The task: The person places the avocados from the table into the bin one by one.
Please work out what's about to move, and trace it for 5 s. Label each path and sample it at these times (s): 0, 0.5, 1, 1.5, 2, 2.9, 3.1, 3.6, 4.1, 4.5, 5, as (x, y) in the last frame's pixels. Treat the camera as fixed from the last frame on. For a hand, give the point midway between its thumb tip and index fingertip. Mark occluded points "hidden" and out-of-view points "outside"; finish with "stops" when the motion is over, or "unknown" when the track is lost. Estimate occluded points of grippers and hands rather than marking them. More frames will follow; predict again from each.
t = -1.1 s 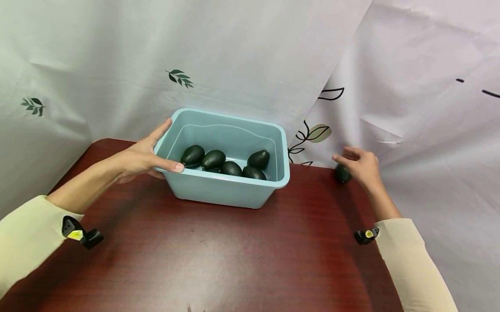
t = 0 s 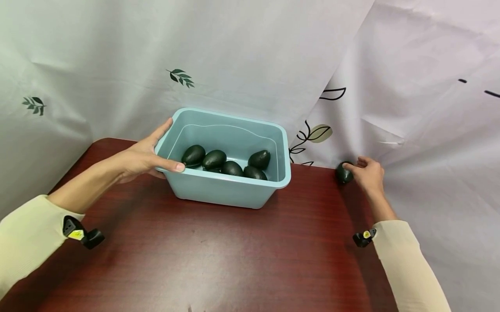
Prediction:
dark green avocado: (345, 172) (345, 172) (345, 172) (345, 172) (346, 172) (340, 160) (337, 157) (331, 147) (323, 138) (319, 131) (303, 125)
right hand: (352, 159) (351, 166) (348, 169) (344, 171) (346, 172) (342, 157) (339, 153) (332, 144) (325, 137) (320, 129) (302, 125)

